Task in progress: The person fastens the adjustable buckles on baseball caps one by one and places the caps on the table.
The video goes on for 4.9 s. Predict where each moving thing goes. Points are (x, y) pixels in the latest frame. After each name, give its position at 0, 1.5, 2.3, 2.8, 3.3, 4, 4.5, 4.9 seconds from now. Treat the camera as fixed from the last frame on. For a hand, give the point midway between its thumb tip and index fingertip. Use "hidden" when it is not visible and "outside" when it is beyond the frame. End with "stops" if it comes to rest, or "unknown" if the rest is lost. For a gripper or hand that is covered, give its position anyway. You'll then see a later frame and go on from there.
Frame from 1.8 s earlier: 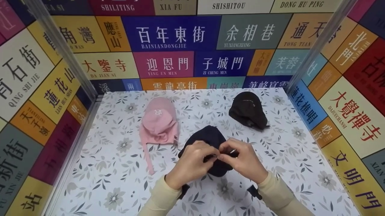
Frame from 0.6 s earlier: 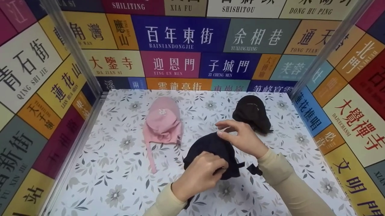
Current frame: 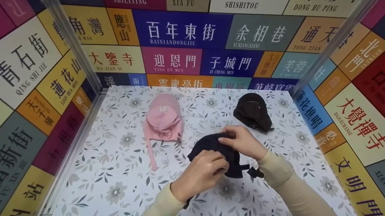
navy baseball cap with white R: (215, 152) (206, 112) (208, 114) (208, 116) (211, 114) stops
left hand: (230, 165) (215, 158) (213, 157) (219, 158) (217, 147) (209, 140) (178, 113) (170, 121)
right hand: (222, 136) (213, 102) (209, 117) (218, 101) (231, 94) (239, 136) (233, 141) (230, 148)

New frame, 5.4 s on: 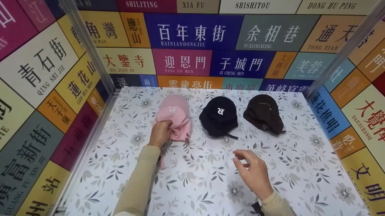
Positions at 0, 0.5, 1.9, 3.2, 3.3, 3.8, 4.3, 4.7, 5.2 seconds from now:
pink baseball cap: (174, 118) (173, 116) (188, 110) (227, 149) (226, 147) (225, 141) (225, 141) (225, 138) (227, 130)
left hand: (176, 124) (173, 110) (180, 88) (225, 125) (225, 123) (223, 120) (224, 120) (223, 117) (222, 117)
right hand: (237, 153) (238, 153) (244, 156) (245, 160) (244, 161) (237, 161) (234, 154) (230, 152) (240, 135)

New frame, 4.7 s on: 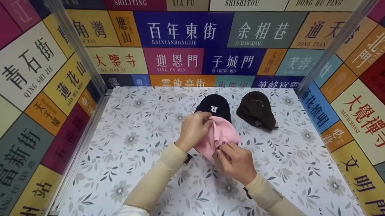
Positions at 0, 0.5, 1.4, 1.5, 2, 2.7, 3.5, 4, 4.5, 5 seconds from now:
pink baseball cap: (218, 135) (219, 128) (213, 129) (212, 130) (213, 130) (216, 127) stops
left hand: (215, 115) (213, 114) (228, 157) (228, 156) (233, 163) (230, 140) (232, 135) stops
right hand: (223, 149) (232, 132) (237, 130) (237, 131) (239, 131) (242, 132) (239, 135) (239, 137) stops

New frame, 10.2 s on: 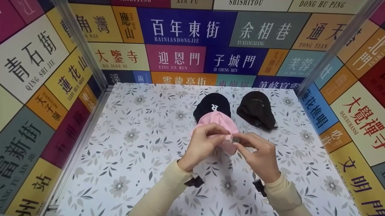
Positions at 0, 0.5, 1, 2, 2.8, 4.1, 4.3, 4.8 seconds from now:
left hand: (231, 132) (234, 132) (233, 132) (233, 136) (238, 137) (237, 143) stops

